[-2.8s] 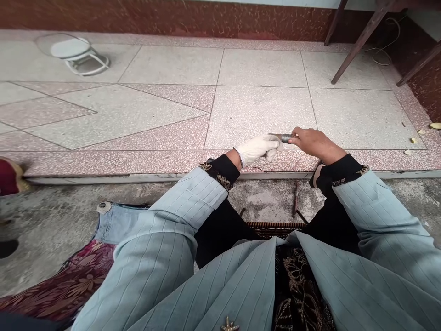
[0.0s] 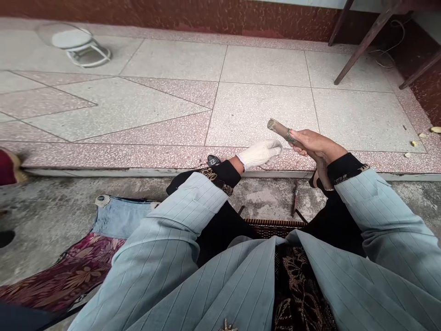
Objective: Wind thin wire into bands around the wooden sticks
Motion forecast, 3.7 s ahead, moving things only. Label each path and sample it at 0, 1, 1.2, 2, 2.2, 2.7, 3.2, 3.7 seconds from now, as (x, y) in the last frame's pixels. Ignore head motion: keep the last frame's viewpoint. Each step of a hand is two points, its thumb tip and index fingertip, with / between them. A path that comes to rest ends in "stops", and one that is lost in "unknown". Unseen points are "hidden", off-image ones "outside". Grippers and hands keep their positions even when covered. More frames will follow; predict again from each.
bent wooden stick: (296, 141) (297, 144) (293, 133) (295, 137) (302, 144) (313, 140) (322, 141) (316, 142)
thin silver wire: (289, 136) (289, 145) (285, 131) (288, 128) (294, 129) (309, 117) (319, 114) (311, 119)
left hand: (281, 150)/(279, 156) (282, 153)/(283, 157) (282, 143)/(284, 149) (284, 139)/(288, 145) (288, 143)/(288, 150) (287, 153)/(286, 156) (280, 144)/(284, 148) (284, 150)/(288, 152)
right hand: (287, 130)/(292, 146) (284, 151)/(301, 150) (281, 135)/(291, 139) (287, 122)/(290, 139) (297, 117)/(289, 138) (298, 117)/(303, 128) (322, 102)/(314, 123) (307, 108)/(305, 126)

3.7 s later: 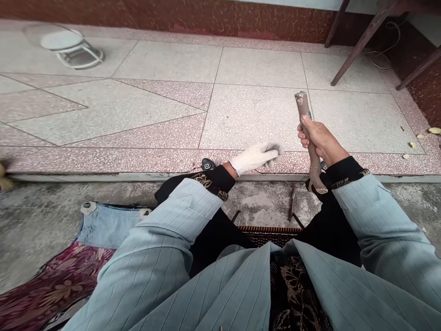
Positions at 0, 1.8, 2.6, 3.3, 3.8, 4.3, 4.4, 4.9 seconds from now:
bent wooden stick: (311, 145) (294, 158) (296, 144) (292, 138) (291, 144) (293, 164) (294, 164) (296, 139)
thin silver wire: (305, 121) (288, 155) (290, 144) (282, 135) (282, 140) (285, 166) (288, 167) (287, 136)
left hand: (278, 154)/(283, 156) (273, 152)/(273, 154) (279, 153)/(277, 157) (276, 153)/(275, 156) (279, 152)/(280, 154) (273, 162)/(273, 165) (274, 162)/(273, 164) (283, 154)/(283, 160)
right hand: (302, 111)/(300, 129) (290, 158)/(294, 168) (286, 152)/(295, 148) (284, 141)/(286, 141) (277, 149)/(288, 149) (286, 175)/(293, 172) (287, 175)/(298, 171) (283, 143)/(292, 146)

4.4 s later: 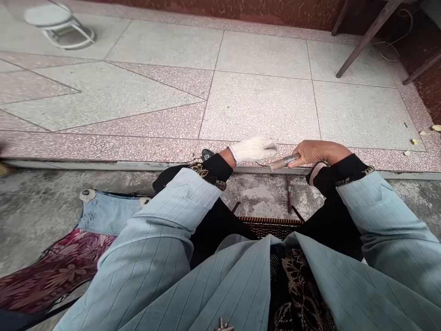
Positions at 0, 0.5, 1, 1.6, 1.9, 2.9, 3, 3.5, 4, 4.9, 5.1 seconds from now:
bent wooden stick: (296, 157) (299, 131) (295, 128) (298, 156) (296, 137) (309, 141) (310, 142) (290, 155) (290, 146) (303, 140) (302, 136)
thin silver wire: (289, 160) (290, 128) (286, 125) (289, 160) (287, 137) (297, 117) (299, 115) (284, 155) (282, 147) (285, 139) (283, 133)
left hand: (275, 154)/(274, 157) (285, 147)/(285, 153) (283, 150)/(282, 156) (277, 159)/(274, 160) (281, 145)/(281, 148) (284, 138)/(282, 139) (285, 138)/(286, 140) (275, 148)/(272, 151) (279, 133)/(278, 140) (279, 143)/(279, 147) (283, 142)/(285, 146)
right hand: (288, 168)/(299, 165) (285, 136)/(294, 139) (283, 131)/(293, 136) (289, 168)/(298, 162) (284, 146)/(298, 142) (287, 117)/(295, 128) (293, 111)/(297, 128) (282, 162)/(293, 160) (279, 154)/(291, 153) (301, 146)/(300, 141) (296, 141)/(298, 137)

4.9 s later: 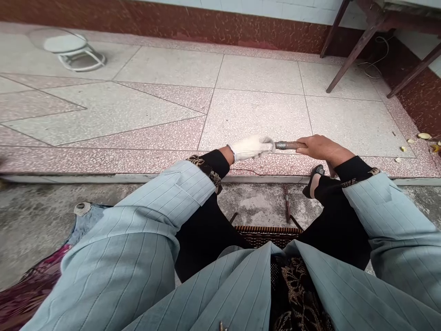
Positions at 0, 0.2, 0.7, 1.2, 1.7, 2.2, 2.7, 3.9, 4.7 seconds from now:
bent wooden stick: (298, 145) (297, 142) (299, 135) (296, 166) (301, 137) (299, 135) (298, 135) (296, 140) (298, 142)
thin silver wire: (280, 145) (278, 140) (282, 120) (280, 173) (284, 135) (282, 127) (281, 127) (279, 121) (283, 125)
left hand: (274, 148)/(275, 153) (278, 147)/(280, 151) (280, 146)/(280, 152) (270, 159)/(267, 162) (272, 149)/(277, 144) (271, 141)/(276, 141) (273, 146)/(276, 146) (267, 135)/(269, 135) (264, 147)/(265, 149)
right hand: (296, 151)/(295, 147) (291, 147)/(293, 143) (294, 131)/(293, 139) (297, 171)/(293, 173) (299, 142)/(303, 140) (294, 137)/(298, 143) (293, 137)/(298, 144) (292, 129)/(286, 141) (298, 132)/(289, 145)

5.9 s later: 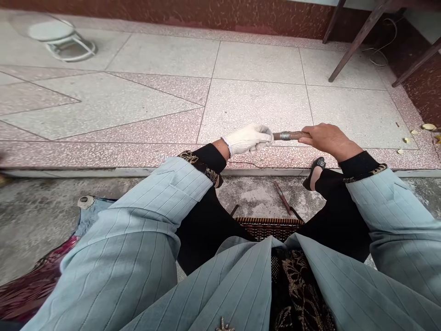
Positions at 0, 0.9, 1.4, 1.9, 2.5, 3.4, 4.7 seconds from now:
bent wooden stick: (302, 136) (304, 123) (305, 122) (299, 149) (300, 134) (298, 138) (304, 116)
thin silver wire: (285, 136) (287, 108) (288, 106) (285, 151) (284, 134) (281, 136) (289, 102)
right hand: (298, 142)/(304, 140) (299, 117)/(298, 126) (301, 117)/(299, 127) (302, 152)/(300, 159) (297, 139)/(300, 137) (297, 141)/(293, 147) (298, 114)/(298, 122)

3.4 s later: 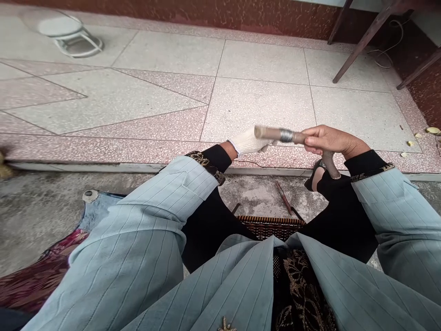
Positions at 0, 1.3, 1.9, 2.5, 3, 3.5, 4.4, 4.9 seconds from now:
bent wooden stick: (303, 139) (310, 117) (302, 133) (307, 125) (308, 118) (302, 148) (306, 126) (310, 118)
thin silver wire: (286, 136) (295, 103) (286, 128) (289, 120) (292, 107) (286, 149) (287, 119) (296, 103)
left hand: (272, 142)/(272, 148) (284, 139)/(285, 145) (275, 141)/(273, 147) (280, 149)/(280, 153) (279, 145)/(281, 151) (272, 143)/(273, 147) (282, 142)/(283, 148) (281, 141)/(280, 147)
right hand: (302, 142)/(298, 147) (304, 114)/(303, 123) (301, 136)/(300, 143) (302, 130)/(304, 129) (302, 119)/(306, 127) (304, 152)/(303, 158) (300, 130)/(304, 135) (309, 113)/(302, 125)

